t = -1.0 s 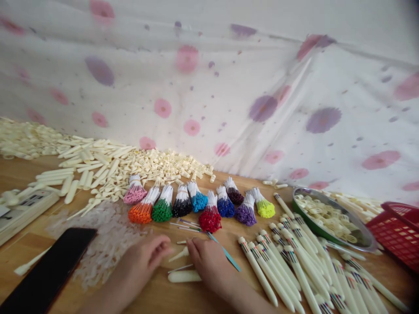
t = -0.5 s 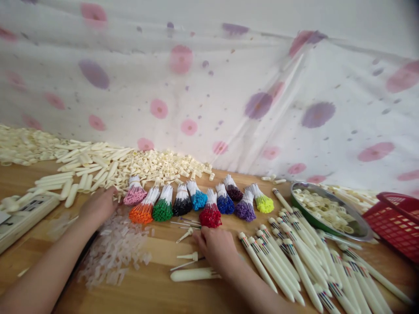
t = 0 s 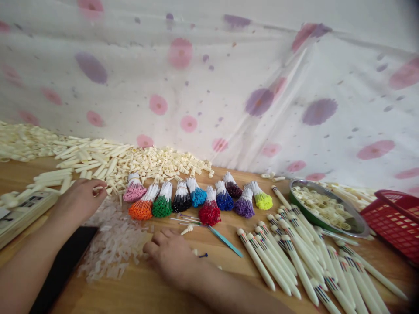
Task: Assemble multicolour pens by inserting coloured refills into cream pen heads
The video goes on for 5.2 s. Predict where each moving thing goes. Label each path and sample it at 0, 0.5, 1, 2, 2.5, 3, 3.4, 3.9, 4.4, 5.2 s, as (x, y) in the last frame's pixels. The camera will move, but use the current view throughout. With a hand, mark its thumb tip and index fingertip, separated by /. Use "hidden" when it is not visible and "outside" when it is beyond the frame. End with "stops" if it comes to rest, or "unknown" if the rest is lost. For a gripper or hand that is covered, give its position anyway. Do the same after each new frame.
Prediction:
cream pointed pen plunger: (99, 188) (158, 232) (172, 248) (175, 262) (175, 261) (177, 261) (176, 262) (177, 265) (179, 258) (187, 250)
left hand: (108, 191)/(109, 189) (159, 225)/(159, 224) (172, 240)/(170, 228) (183, 264)/(179, 267) (184, 261)/(179, 263) (184, 263)/(180, 268) (183, 263)/(179, 269) (183, 268)/(180, 272) (183, 260)/(178, 268) (186, 258)/(189, 255)
right hand: (148, 260)/(150, 255) (179, 231)/(178, 233) (196, 231)/(196, 232) (182, 248)/(186, 262) (188, 250)/(188, 260) (184, 250)/(190, 266) (184, 254)/(186, 263) (185, 252)/(191, 266) (184, 257)/(186, 261) (192, 238)/(193, 249)

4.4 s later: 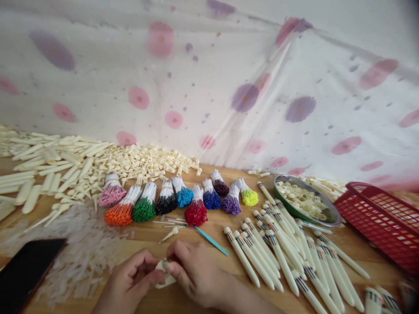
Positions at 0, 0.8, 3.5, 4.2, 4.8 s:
cream slotted pen barrel: (169, 281) (169, 281) hidden (150, 262) (134, 239)
cream pointed pen plunger: (160, 266) (169, 256) (178, 237) stops
short cream slotted pen head: hidden hidden (177, 240) (180, 250) (192, 224)
left hand: (164, 268)/(159, 278) (167, 267)/(170, 262) unknown
right hand: (164, 266)/(168, 269) (175, 242)/(177, 254) (177, 245)/(180, 231) (182, 256)/(179, 241) (194, 224)/(195, 222)

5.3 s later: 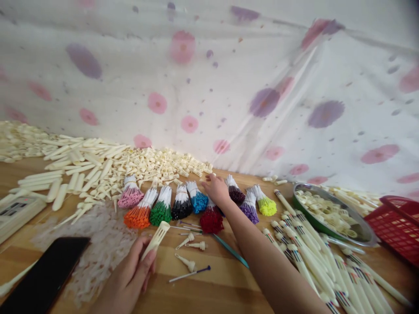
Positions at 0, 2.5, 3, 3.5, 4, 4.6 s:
cream slotted pen barrel: (155, 242) (147, 241) (147, 245) (149, 247) (71, 231) (72, 241)
left hand: (158, 248)/(157, 254) (152, 237)/(150, 258) (150, 236)/(152, 257) (155, 240)/(151, 264) (85, 210)/(81, 213) (82, 216)/(87, 229)
right hand: (203, 180)/(205, 178) (235, 236)/(231, 230) (237, 240)/(232, 240) (192, 270)/(192, 260) (205, 252)/(202, 253) (172, 224)/(174, 233)

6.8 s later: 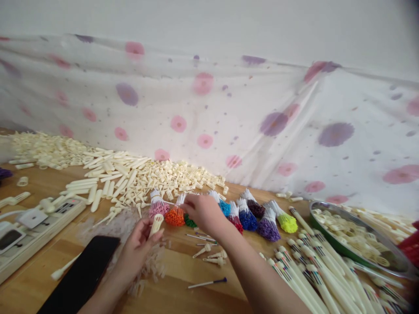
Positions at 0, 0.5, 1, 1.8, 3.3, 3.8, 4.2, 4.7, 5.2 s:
cream slotted pen barrel: (155, 229) (166, 255) (169, 264) (177, 267) (182, 265) (186, 269) (187, 275) (188, 276) (189, 273)
pink-tipped refill: (175, 204) (205, 273) (199, 282) (194, 283) (199, 258) hidden hidden hidden hidden
left hand: (162, 228)/(157, 221) (165, 252)/(165, 249) (172, 261)/(168, 258) (178, 263)/(174, 260) (184, 269)/(187, 261) (183, 273)/(189, 265) (188, 279)/(191, 273) (186, 281)/(189, 275) (185, 275)/(192, 270)
right hand: (182, 205)/(185, 210) (232, 288)/(251, 297) (215, 293)/(229, 300) (205, 297)/(216, 300) (206, 262)/(201, 275) (211, 266)/(204, 276) (216, 269)/(208, 285) (212, 279)/(204, 290) (212, 272)/(203, 285)

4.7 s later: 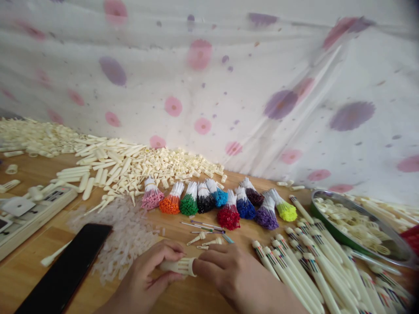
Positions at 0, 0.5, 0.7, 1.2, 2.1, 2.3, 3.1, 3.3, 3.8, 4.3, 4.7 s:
cream slotted pen barrel: (178, 266) (179, 263) (179, 262) (166, 243) (152, 235) (160, 231) (165, 228) (170, 236) (179, 248) (183, 252) (185, 253)
orange-tipped refill: hidden hidden hidden hidden hidden hidden (210, 213) (215, 234) (210, 251) (212, 255) (213, 258)
left hand: (177, 270)/(179, 265) (175, 265)/(182, 260) (172, 265)/(180, 260) (167, 246)/(166, 244) (165, 223)/(157, 221) (170, 215)/(166, 216) (170, 229)/(168, 223) (169, 240)/(172, 232) (174, 249)/(182, 240) (176, 253)/(186, 240) (176, 255)/(187, 242)
right hand: (201, 271)/(194, 281) (202, 263)/(193, 276) (204, 266)/(201, 284) (192, 244)/(187, 247) unknown

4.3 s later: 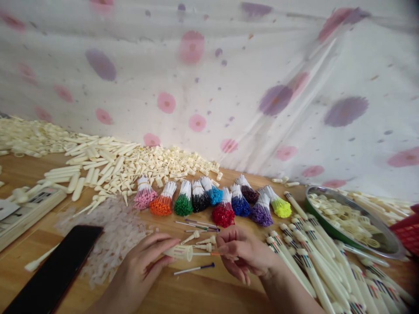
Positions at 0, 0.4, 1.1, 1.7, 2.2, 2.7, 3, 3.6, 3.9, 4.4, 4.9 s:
cream slotted pen barrel: (175, 252) (177, 253) (173, 249) (174, 254) (174, 250) (176, 256) (176, 255) (180, 265) (181, 268) (181, 269) (180, 265)
orange-tipped refill: (204, 255) (205, 258) (201, 247) (195, 260) (193, 245) (194, 252) (194, 255) (195, 264) (196, 267) (193, 266) (190, 265)
left hand: (168, 254)/(179, 240) (168, 256)/(179, 242) (167, 253)/(177, 240) (169, 258)/(177, 247) (172, 255)/(178, 244) (176, 260)/(183, 248) (176, 260)/(182, 250) (181, 272)/(185, 260) (183, 276)/(187, 265) (182, 277)/(189, 267) (181, 269)/(185, 262)
right hand: (220, 253)/(230, 261) (218, 254)/(228, 263) (213, 244)/(210, 250) (197, 264)/(196, 261) (195, 241)/(189, 252) (191, 249)/(190, 253) (190, 246)/(188, 256) (195, 261)/(189, 270) (198, 266)/(191, 272) (194, 268)/(192, 279) (195, 268)/(190, 271)

